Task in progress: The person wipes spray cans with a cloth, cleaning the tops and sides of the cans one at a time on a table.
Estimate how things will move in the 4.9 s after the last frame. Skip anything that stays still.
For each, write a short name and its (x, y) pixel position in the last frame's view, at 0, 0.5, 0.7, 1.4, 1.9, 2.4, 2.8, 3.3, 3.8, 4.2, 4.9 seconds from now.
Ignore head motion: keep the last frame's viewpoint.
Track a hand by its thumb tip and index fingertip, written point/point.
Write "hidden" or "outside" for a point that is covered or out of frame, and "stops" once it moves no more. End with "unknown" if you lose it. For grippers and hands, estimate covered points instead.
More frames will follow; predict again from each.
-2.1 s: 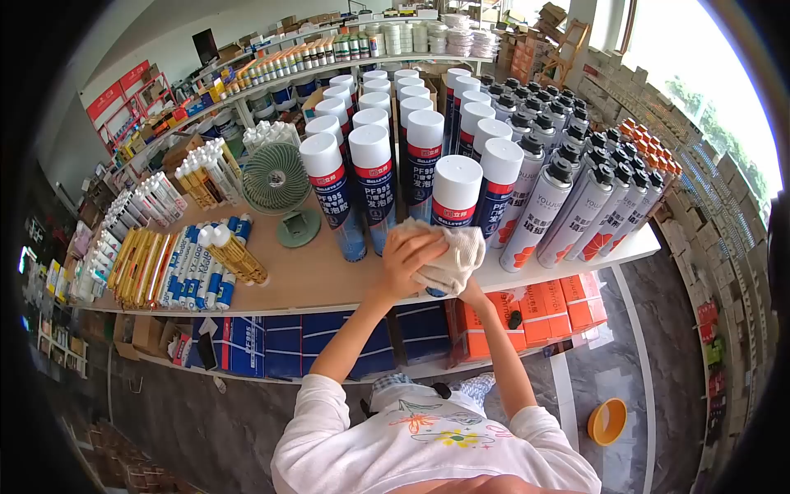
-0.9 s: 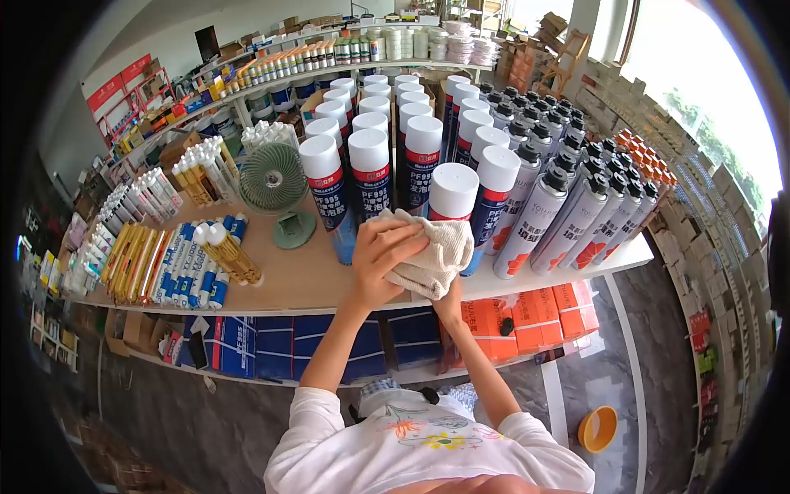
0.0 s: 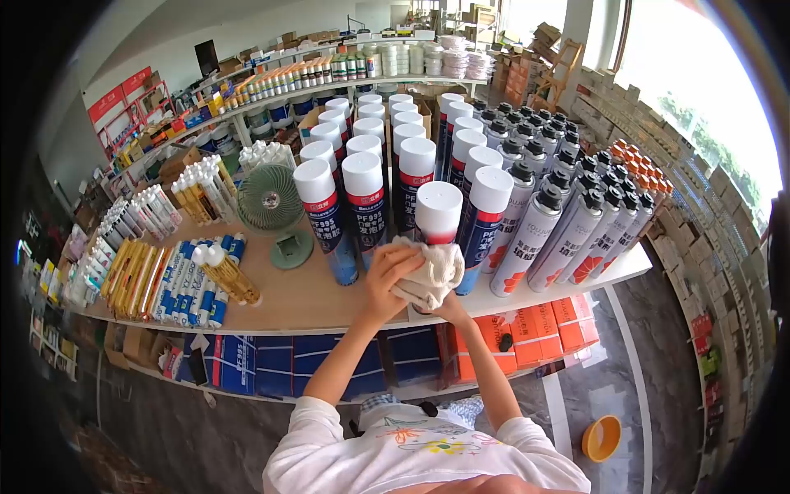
off-white cloth: (430, 272) (424, 317) (417, 322) (426, 277) (437, 261) (411, 316) (410, 303) (427, 287) (424, 249) (431, 292) (419, 308)
left hand: (425, 280)/(423, 259) (418, 323)/(421, 306) (411, 327)/(412, 310) (421, 282)/(421, 263) (427, 276)/(432, 254) (405, 324)/(405, 306) (404, 311)/(401, 291) (421, 298)/(425, 278) (415, 263)/(414, 238) (428, 303)/(428, 283) (414, 314)/(411, 295)
right hand: (417, 307)/(425, 274) (423, 302)/(435, 273) (413, 300)/(439, 279) (415, 303)/(425, 272) (416, 306)/(421, 275) (417, 302)/(445, 272) (416, 295)/(437, 275) (416, 305)/(421, 275) (416, 303)/(423, 279) (422, 306)/(428, 278) (426, 296)/(431, 280)

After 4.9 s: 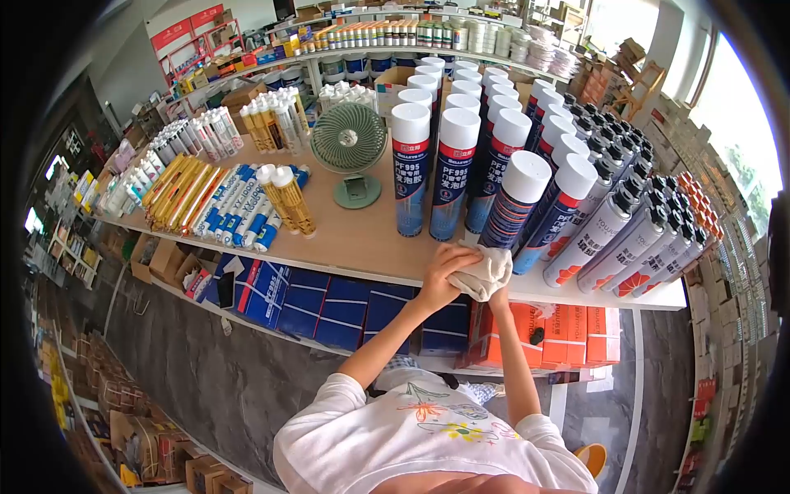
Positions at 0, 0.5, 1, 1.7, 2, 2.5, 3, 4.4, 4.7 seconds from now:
off-white cloth: (483, 272) (494, 233) (496, 279) (509, 252) (494, 256) (493, 253) (518, 236) (514, 221) (511, 235)
left hand: (475, 277)/(479, 257) (484, 241)/(490, 218) (487, 281)/(498, 262) (500, 264)/(506, 245) (487, 265)/(495, 245) (485, 264)/(495, 237) (498, 244)/(523, 222) (504, 237)/(523, 222) (504, 243)/(517, 230)
right hand: (483, 266)/(491, 252) (472, 267)/(488, 245) (472, 274)/(483, 250) (472, 277)/(480, 252) (472, 278)/(483, 250) (470, 271)/(491, 249) (467, 269)/(484, 252) (489, 226)/(503, 208) (491, 234)/(498, 216)

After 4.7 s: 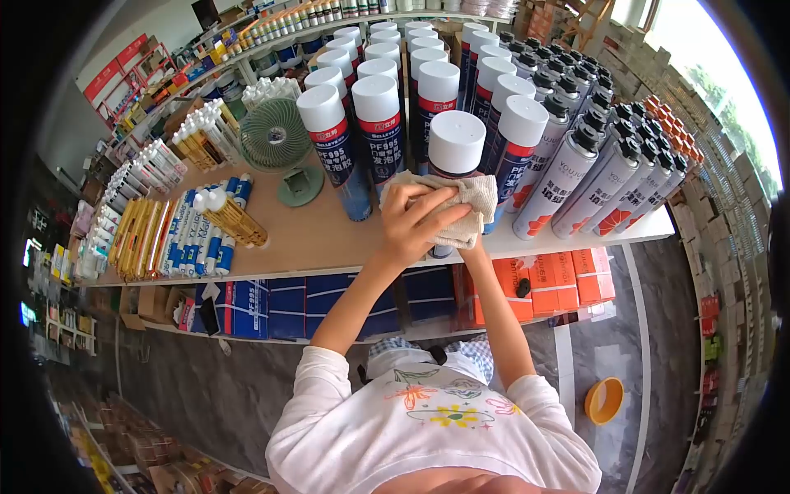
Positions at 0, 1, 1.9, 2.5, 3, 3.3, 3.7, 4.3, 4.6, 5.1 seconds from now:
left hand: (450, 216)/(459, 201) (444, 213)/(454, 190) (438, 226)/(453, 202) (445, 225)/(470, 196) (449, 224)/(470, 194) (445, 217)/(463, 191) (435, 215)/(456, 190) (434, 222)/(452, 196) (434, 214)/(451, 187) (437, 226)/(451, 199)

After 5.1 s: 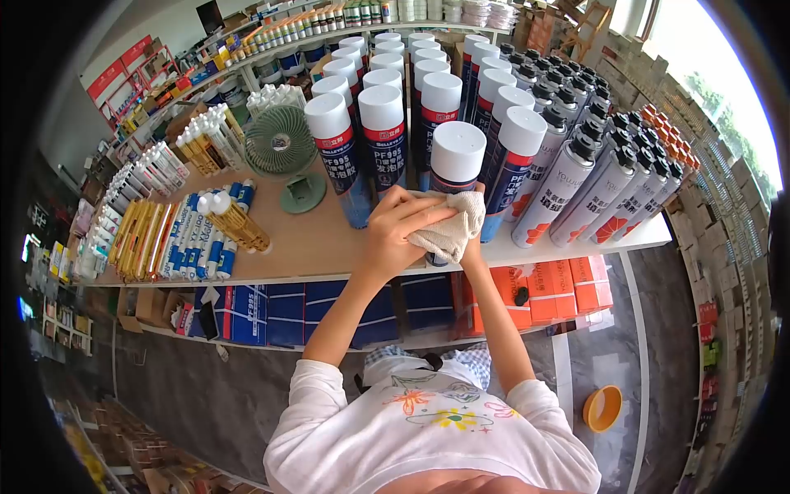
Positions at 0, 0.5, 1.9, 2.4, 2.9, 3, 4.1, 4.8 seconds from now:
off-white cloth: (447, 224) (453, 222) (460, 216) (470, 215) (486, 202) (484, 203) (446, 207) (437, 221)
left hand: (439, 232)/(453, 205) (439, 234)/(460, 206) (447, 232)/(464, 203) (454, 229)/(475, 201) (465, 222)/(490, 191) (464, 223)/(488, 192) (441, 214)/(450, 189) (428, 221)/(440, 200)
right hand: (437, 205)/(459, 184) (435, 213)/(447, 189) (432, 214)/(449, 191) (429, 213)/(444, 192) (428, 217)/(442, 194) (428, 217)/(442, 194) (435, 210)/(463, 184) (437, 209)/(466, 177)

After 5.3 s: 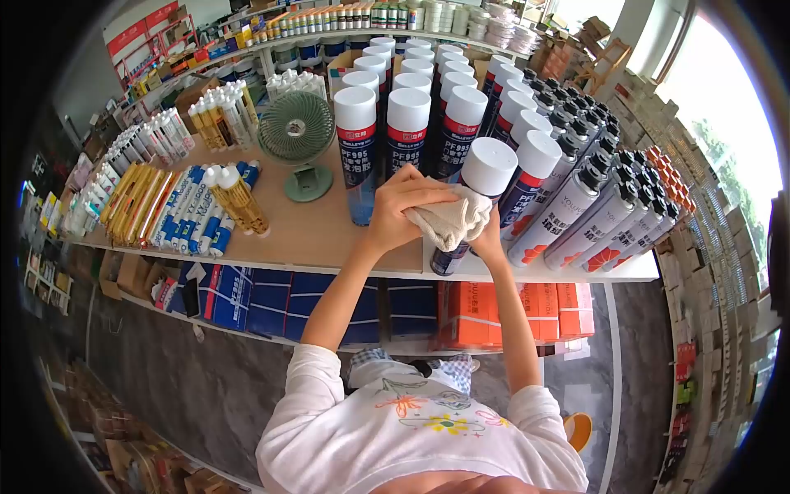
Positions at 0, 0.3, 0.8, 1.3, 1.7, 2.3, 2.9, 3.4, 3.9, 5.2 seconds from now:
blue spray can with white cap: (470, 204) (476, 203) (468, 210) (468, 208) (467, 209) (469, 208) (463, 205) (462, 196) (459, 195) (453, 179)
off-white cloth: (451, 216) (449, 225) (395, 244) (368, 230) (356, 249) stops
left hand: (444, 216)/(454, 192) (442, 231)/(446, 203) (383, 247)/(382, 225) (360, 243)/(364, 220) (388, 258)/(387, 214) (476, 245)/(454, 194) (461, 251)/(434, 196) (468, 240)/(438, 204) (458, 251)/(435, 219) (444, 240)/(428, 213)
right hand: (447, 222)/(476, 182) (450, 222)/(479, 184) (448, 225)/(475, 188) (474, 227)/(500, 190) (462, 278)/(483, 262) (444, 292)/(464, 269) (437, 282)/(459, 254) (433, 280)/(460, 249) (432, 282)/(461, 251) (429, 259)/(443, 237)

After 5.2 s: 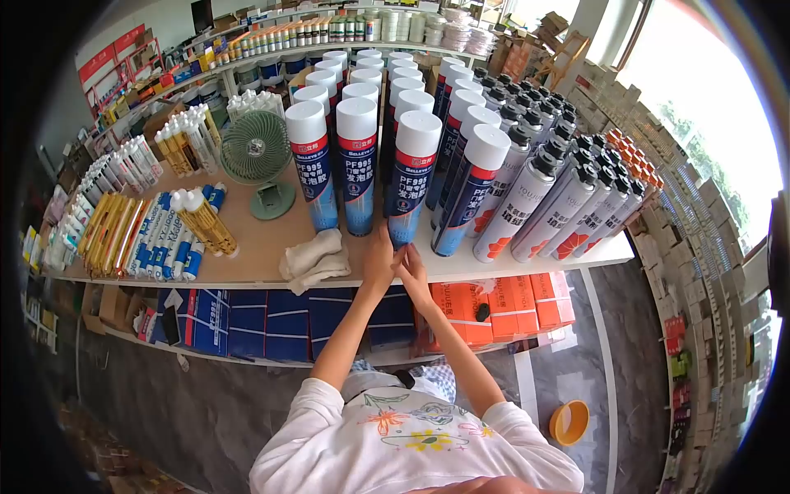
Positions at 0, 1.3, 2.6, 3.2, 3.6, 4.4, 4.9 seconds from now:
off-white cloth: (315, 261) (315, 261) (402, 236) (425, 251) (416, 246) (433, 220) (414, 227)
left hand: (406, 244)/(387, 218) (409, 259)/(410, 244) (391, 243)/(373, 224) (406, 249)/(396, 248) (398, 228)/(391, 235) (431, 245)/(412, 214) (416, 260)/(401, 247)
right hand: (393, 263)/(406, 240) (433, 258)/(436, 247) (451, 262)/(452, 249) (431, 247)/(423, 245) (411, 255)/(406, 251) (424, 237)/(420, 222) (416, 231)/(409, 223)

